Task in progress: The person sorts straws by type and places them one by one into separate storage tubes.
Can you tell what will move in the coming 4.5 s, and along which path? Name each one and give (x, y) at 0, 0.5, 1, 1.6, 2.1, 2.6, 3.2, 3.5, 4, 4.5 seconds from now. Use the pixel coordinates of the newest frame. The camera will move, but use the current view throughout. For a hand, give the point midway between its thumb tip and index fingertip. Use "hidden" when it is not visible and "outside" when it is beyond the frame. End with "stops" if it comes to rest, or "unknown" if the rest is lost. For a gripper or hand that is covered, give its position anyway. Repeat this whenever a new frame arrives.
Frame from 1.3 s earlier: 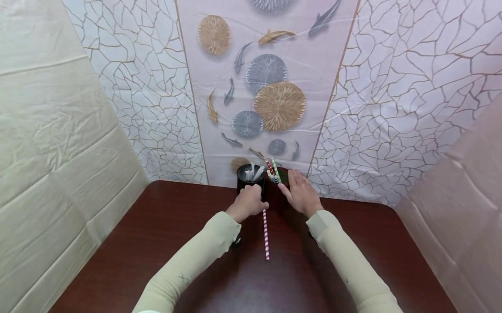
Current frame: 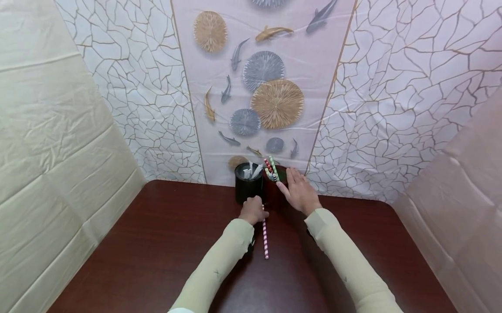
pink and white striped straw: (264, 231) (264, 231) (263, 233) (261, 234) (254, 229) (249, 217) (249, 181) (255, 163) (267, 142) hidden
left hand: (269, 210) (270, 211) (266, 212) (264, 215) (257, 209) (251, 195) (252, 161) (258, 142) (270, 125) unknown

